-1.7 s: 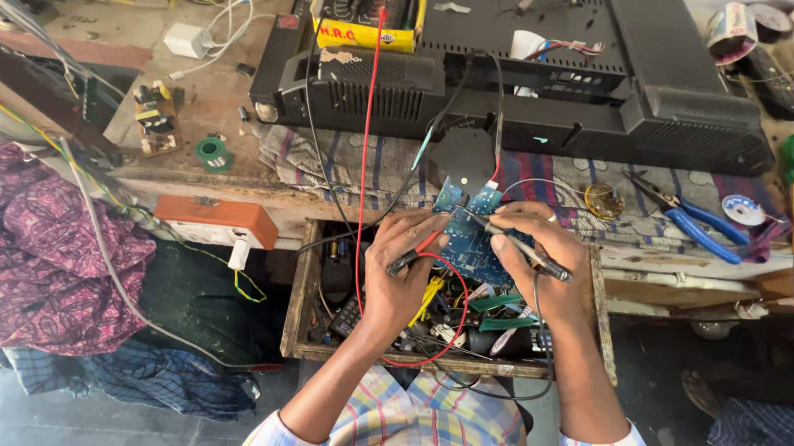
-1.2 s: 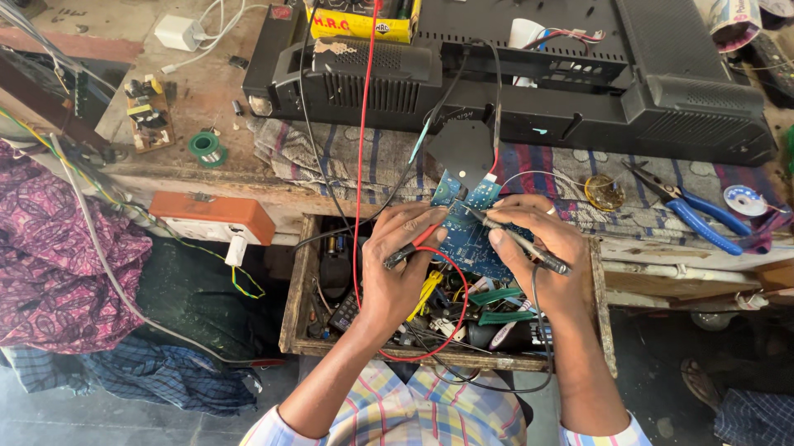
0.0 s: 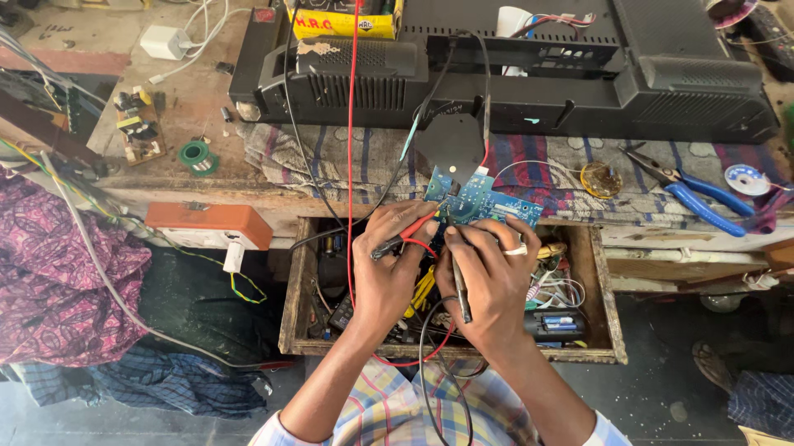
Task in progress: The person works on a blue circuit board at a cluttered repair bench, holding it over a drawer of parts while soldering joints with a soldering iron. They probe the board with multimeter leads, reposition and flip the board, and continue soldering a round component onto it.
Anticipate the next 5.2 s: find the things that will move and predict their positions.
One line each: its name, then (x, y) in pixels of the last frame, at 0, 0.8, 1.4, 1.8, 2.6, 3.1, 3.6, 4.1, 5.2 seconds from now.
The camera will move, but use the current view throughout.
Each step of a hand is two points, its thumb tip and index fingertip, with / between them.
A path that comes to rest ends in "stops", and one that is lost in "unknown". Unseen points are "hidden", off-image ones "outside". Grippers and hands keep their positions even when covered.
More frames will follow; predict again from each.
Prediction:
blue circuit board: (471, 223) (471, 223) (471, 223) (471, 223) (477, 220) (567, 184) (574, 181) (529, 204) (471, 188)
red multimeter probe: (408, 232) (406, 233) (404, 234) (403, 235) (355, 237) (371, 222) (390, 234) (405, 241) (392, 222)
black and grey multimeter probe: (459, 282) (461, 280) (465, 283) (475, 276) (541, 258) hidden hidden hidden (517, 236)
left hand: (434, 228)/(434, 206) (432, 229)/(430, 206) (433, 228)/(431, 206) (431, 229)/(429, 207) (382, 226)/(390, 211) (397, 211)/(405, 194) (415, 227)/(426, 214) (427, 234)/(437, 219) (399, 279)/(417, 211)
right hand: (448, 254)/(449, 231) (452, 256)/(448, 231) (452, 254)/(452, 233) (463, 248)/(469, 227) (478, 284)/(530, 197) (613, 237)/(535, 184) (596, 241)/(540, 191) (535, 265)/(538, 220) (486, 268)/(489, 229)

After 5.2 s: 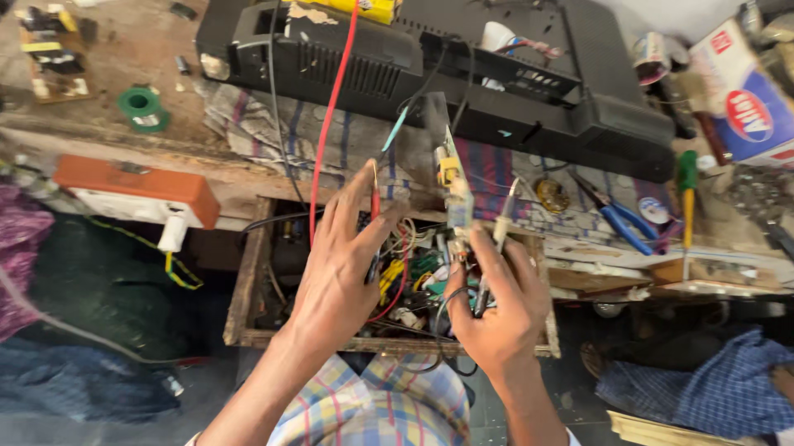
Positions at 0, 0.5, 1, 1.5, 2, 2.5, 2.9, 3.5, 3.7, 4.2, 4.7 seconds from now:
blue circuit board: (454, 188) (414, 207) (413, 212) (405, 221) (381, 216) (395, 219) (394, 219) (385, 219) (384, 218) (384, 218) (391, 220)
black and grey multimeter probe: (498, 238) (411, 244) (514, 282) hidden hidden hidden hidden hidden hidden hidden hidden
soldering iron: (772, 233) (772, 233) (772, 233) (772, 233) (772, 233) outside outside outside outside outside (758, 286)
left hand: (373, 272)/(403, 204) (385, 225)/(382, 201) (374, 215)/(376, 205) (338, 208)/(363, 211) (341, 196)/(364, 202) (360, 200)/(385, 204) (359, 210)/(380, 211) (353, 203)/(376, 204) (353, 203)/(375, 203) (351, 208)/(372, 206) (360, 215)/(378, 214)
right hand: (462, 266)/(475, 229) (404, 282)/(396, 245) (485, 311)/(499, 270) (516, 336)/(523, 282) (793, 280)/(779, 276) outside outside outside outside outside (783, 314)/(757, 302)

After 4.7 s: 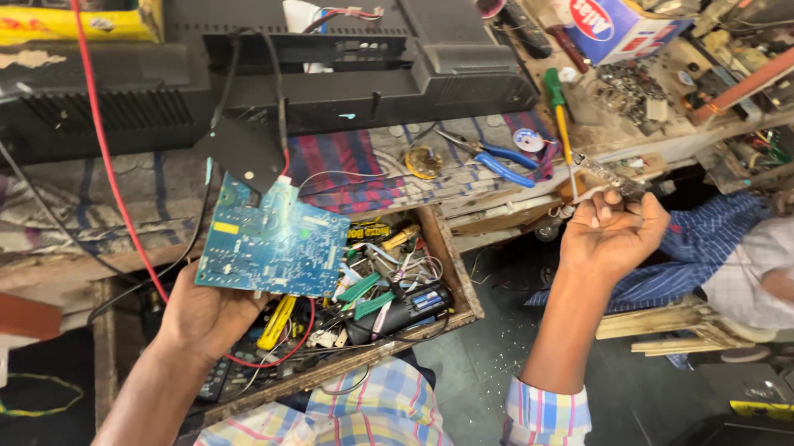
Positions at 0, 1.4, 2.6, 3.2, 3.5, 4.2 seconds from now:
blue circuit board: (272, 242) (290, 233) (300, 222) stops
soldering iron: (620, 183) (526, 173) (376, 209) stops
left hand: (232, 250)/(254, 241) (247, 239)/(269, 231) (264, 222)/(286, 217) (267, 223)/(287, 222) stops
right hand: (656, 197)/(633, 194) (570, 187)/(565, 181) (420, 199)/(405, 194) stops

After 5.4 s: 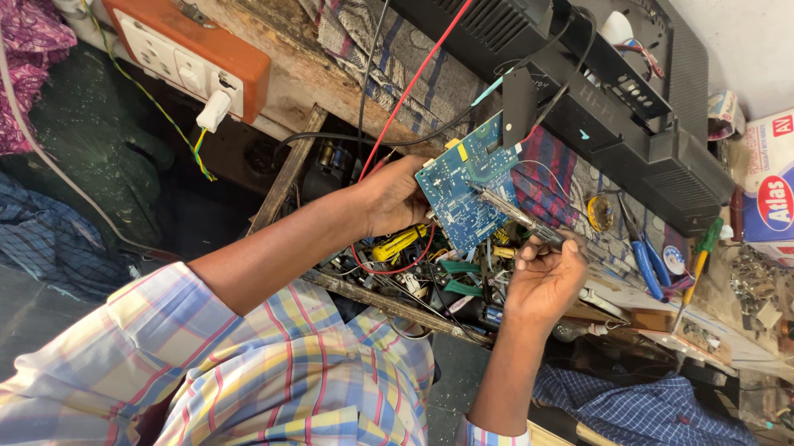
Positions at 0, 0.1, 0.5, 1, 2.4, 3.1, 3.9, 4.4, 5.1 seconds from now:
right hand: (577, 247)/(565, 235) (578, 248)/(567, 235) (581, 252)/(572, 240) (582, 254)/(574, 243) (579, 250)/(568, 244) (577, 251)/(569, 243) (575, 251)/(561, 248) (575, 255)/(563, 249) (577, 258)/(568, 251)

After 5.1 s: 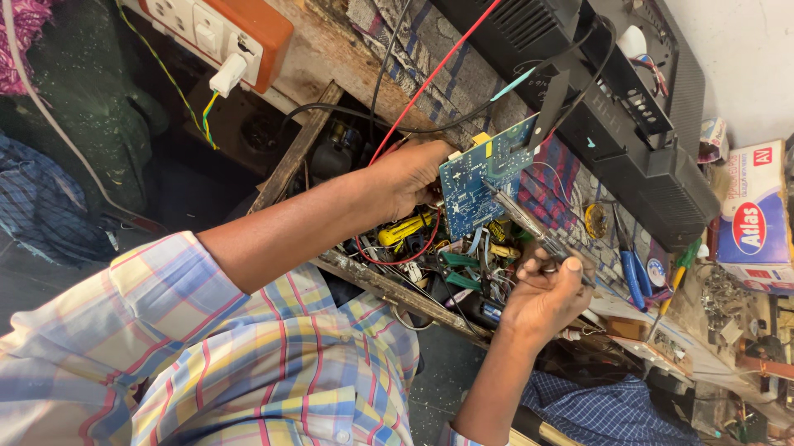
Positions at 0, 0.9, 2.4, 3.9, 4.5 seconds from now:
blue circuit board: (485, 180) (466, 182) (461, 181) stops
soldering iron: (541, 237) (524, 276) (524, 260) stops
left hand: (467, 162)/(469, 165) (443, 167)/(456, 161) (439, 157)/(448, 159) (436, 163)/(445, 164) (429, 162)/(439, 161)
right hand: (574, 261)/(566, 253) (536, 306)/(548, 295) (548, 290)/(550, 280) (551, 294)/(552, 284) (547, 299)/(550, 286)

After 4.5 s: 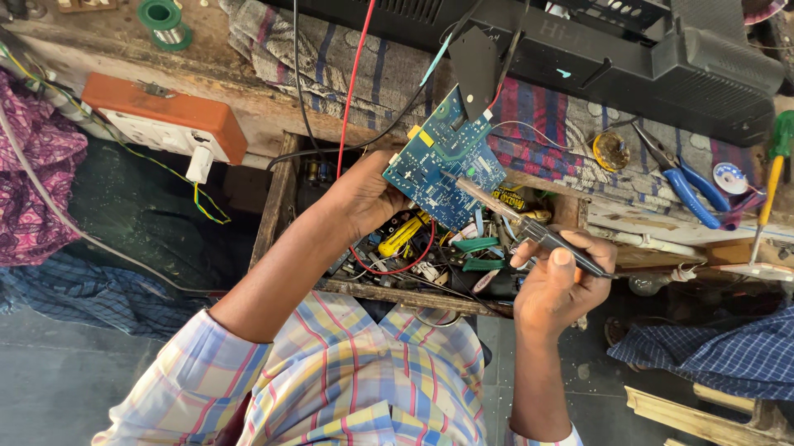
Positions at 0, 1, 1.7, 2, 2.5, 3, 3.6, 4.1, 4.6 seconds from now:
soldering iron: (527, 225) (532, 224) (530, 224) (583, 229) hidden hidden hidden hidden hidden
small round capacitor: hidden hidden hidden hidden (325, 162) (260, 104) (263, 111) (223, 77) hidden
left hand: (409, 156)/(420, 151) (406, 155)/(418, 151) (404, 156)/(416, 152) (380, 155)/(401, 155) (307, 153)/(318, 158) (245, 102)/(261, 94) (242, 104)/(263, 101) (212, 86)/(209, 50) (188, 86)/(173, 93)
right hand: (562, 255)/(570, 240) (566, 251)/(571, 237) (570, 246)/(571, 233) (634, 257)/(632, 240) (652, 266)/(634, 257) (650, 268)/(632, 259) (651, 271)/(633, 263) unknown

